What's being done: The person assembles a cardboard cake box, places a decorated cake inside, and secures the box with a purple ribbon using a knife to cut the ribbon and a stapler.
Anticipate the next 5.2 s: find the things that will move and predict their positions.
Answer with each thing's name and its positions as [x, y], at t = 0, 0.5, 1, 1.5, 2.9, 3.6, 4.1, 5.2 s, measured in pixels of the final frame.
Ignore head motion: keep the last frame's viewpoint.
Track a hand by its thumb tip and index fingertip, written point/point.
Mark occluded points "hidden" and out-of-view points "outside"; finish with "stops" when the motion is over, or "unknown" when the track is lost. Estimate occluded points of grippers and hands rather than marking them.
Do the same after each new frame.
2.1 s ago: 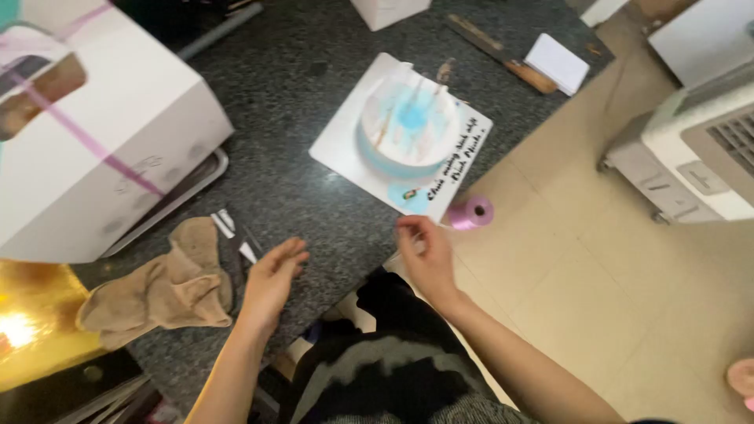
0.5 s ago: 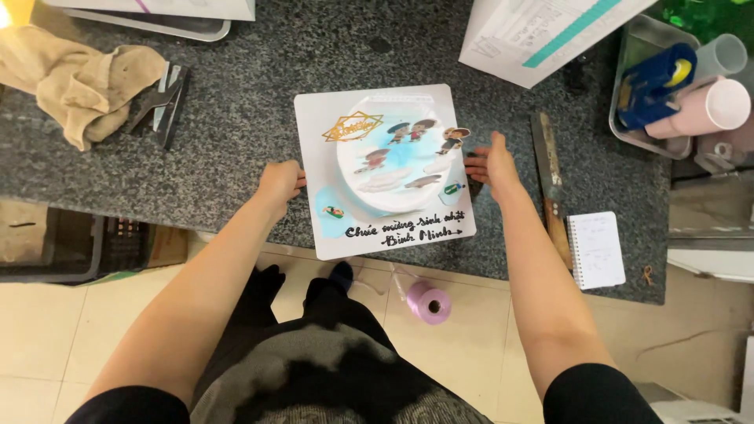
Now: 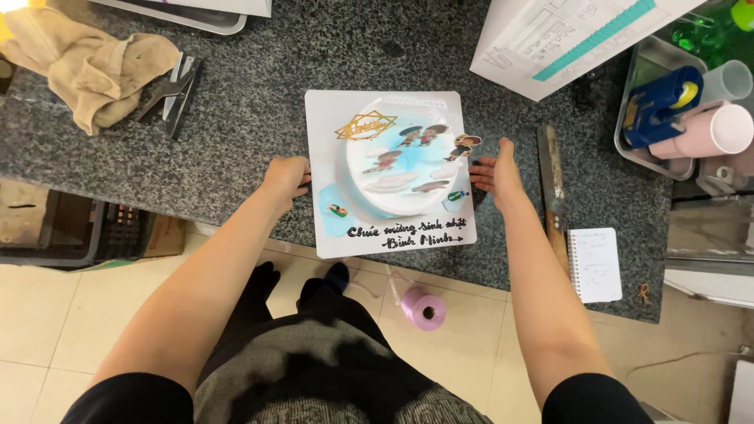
decorated birthday cake on white board: [394, 165] [350, 165] [290, 176] [294, 169] [286, 169] stops
teal and white cardboard cake box: [565, 38] [565, 38] [565, 38] [565, 38] [730, 68] outside outside outside
left hand: [307, 166]/[310, 169] [263, 163]/[271, 171] [183, 152]/[193, 161] [187, 144]/[176, 127] [311, 230]/[329, 208] outside outside outside
right hand: [504, 139]/[478, 158] [470, 141]/[443, 161] [413, 163]/[391, 178] [418, 167]/[397, 181] [700, 90]/[653, 103] outside outside outside

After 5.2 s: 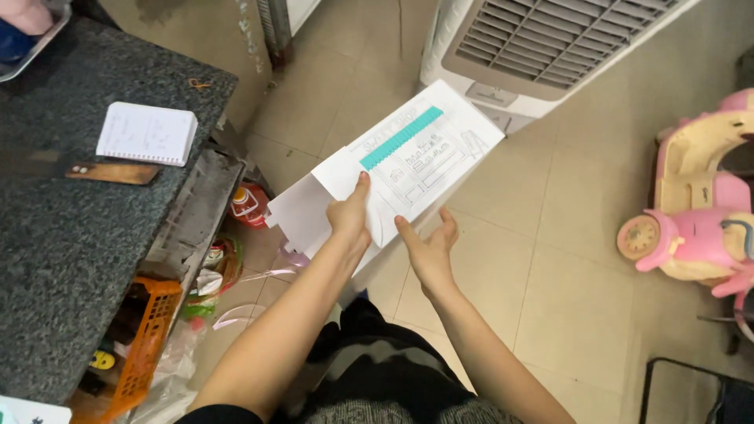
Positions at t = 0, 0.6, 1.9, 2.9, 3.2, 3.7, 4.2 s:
teal and white cardboard cake box: [389, 171] [383, 233] [379, 19] [284, 75] [218, 96] outside outside
knife with wooden handle: [73, 170] [73, 170] [32, 192] [3, 156] [3, 156] hidden hidden
small white spiral notebook: [147, 133] [147, 133] [115, 161] [14, 107] stops
left hand: [364, 174]/[365, 178] [422, 192]/[428, 207] [159, 187]/[83, 167] [65, 189]/[59, 186] outside outside outside
right hand: [401, 221]/[445, 210] [413, 244]/[455, 204] [409, 118]/[398, 107] [364, 103]/[361, 101] [333, 109]/[330, 107] [188, 116]/[189, 106] [131, 151]/[130, 133]

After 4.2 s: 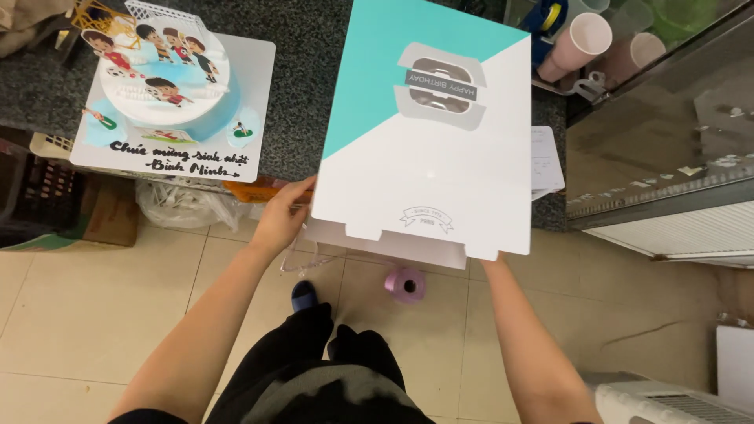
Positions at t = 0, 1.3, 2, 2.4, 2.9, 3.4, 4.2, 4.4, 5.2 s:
left hand: [306, 210]/[313, 176] [289, 175]/[313, 154] [413, 168]/[415, 158] [403, 158]/[401, 156] [435, 172]/[431, 168] [423, 185]/[413, 188] [290, 199]/[314, 188] [286, 179]/[285, 134] [318, 176]/[306, 146]
right hand: [507, 211]/[519, 202] [428, 188]/[434, 191] [415, 172]/[430, 146] [479, 204]/[464, 208] [486, 184]/[474, 182] [522, 192]/[490, 175] [298, 209]/[311, 203] [305, 183]/[328, 205] [295, 206]/[316, 160]

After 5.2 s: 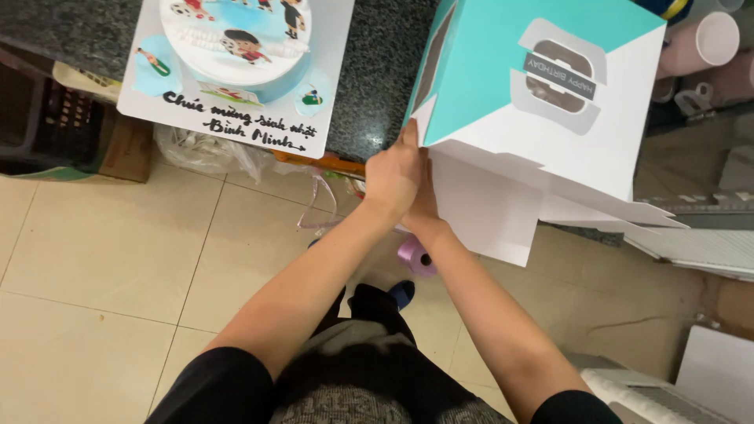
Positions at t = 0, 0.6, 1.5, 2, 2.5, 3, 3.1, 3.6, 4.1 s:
decorated birthday cake on white board: [238, 47] [238, 47] [238, 47] [238, 47] [238, 47] [238, 47] [238, 47] [238, 47] [209, 33]
teal and white cardboard cake box: [530, 118] [525, 140] [500, 123] [510, 101] stops
left hand: [415, 153]/[407, 119] [430, 225]/[451, 164] [421, 203]/[428, 164] [425, 185]/[434, 155] [370, 282]/[359, 247] [16, 181]/[26, 165] outside/[5, 116] outside outside
right hand: [377, 179]/[405, 133] [477, 243]/[513, 184] [476, 217]/[506, 184] [480, 210]/[505, 182] [419, 275]/[424, 255] [230, 215]/[222, 192] [217, 199]/[213, 178] [207, 160]/[209, 139] [192, 149]/[191, 118]

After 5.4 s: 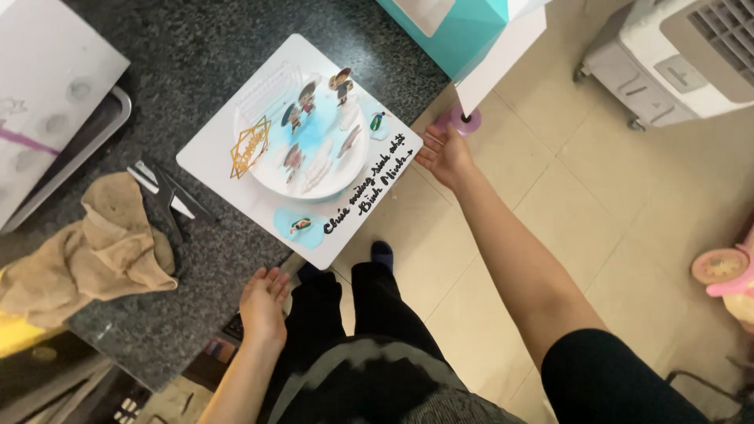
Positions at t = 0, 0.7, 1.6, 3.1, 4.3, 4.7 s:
decorated birthday cake on white board: [302, 147] [329, 153] [362, 202] [576, 114] [570, 74] [571, 66]
left hand: [263, 278]/[264, 270] [359, 247]/[353, 218] [345, 300]/[345, 265] [512, 142]/[526, 136] [515, 95]/[516, 97] [509, 95]/[517, 95]
right hand: [453, 123]/[427, 126] [453, 156]/[420, 175] [430, 143]/[392, 158] [649, 124]/[605, 114] [634, 85]/[591, 79] [641, 78]/[598, 70]

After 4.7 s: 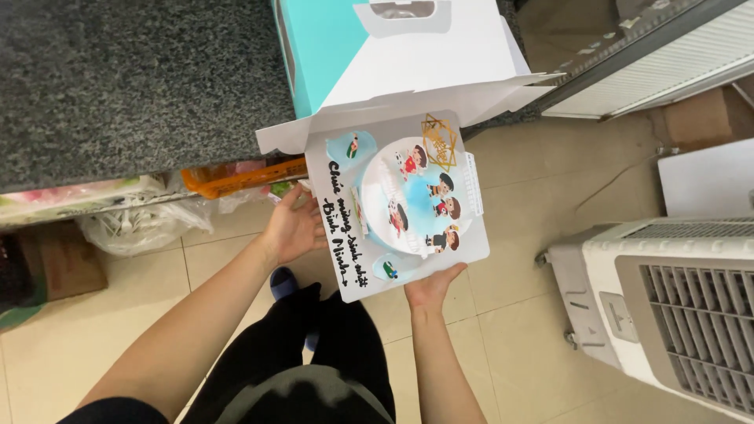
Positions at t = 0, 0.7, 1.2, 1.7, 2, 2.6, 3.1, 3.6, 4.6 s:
decorated birthday cake on white board: [406, 203] [387, 178] [391, 166] [388, 142] [383, 135] [380, 123] [374, 113] [379, 113] [374, 106]
left hand: [301, 183]/[334, 196] [264, 200]/[301, 200] [293, 253]/[334, 239] [291, 242]/[327, 222] [290, 238]/[323, 218] [305, 220]/[337, 199] [304, 203]/[333, 188] [305, 198]/[334, 185] [308, 184]/[333, 171]
right hand: [469, 260]/[441, 228] [431, 231]/[415, 208] [435, 214]/[412, 194] [425, 193]/[399, 181] [418, 190]/[392, 176] [414, 175]/[389, 160] [409, 177]/[400, 180] [419, 173]/[406, 174] [406, 129]/[423, 124]

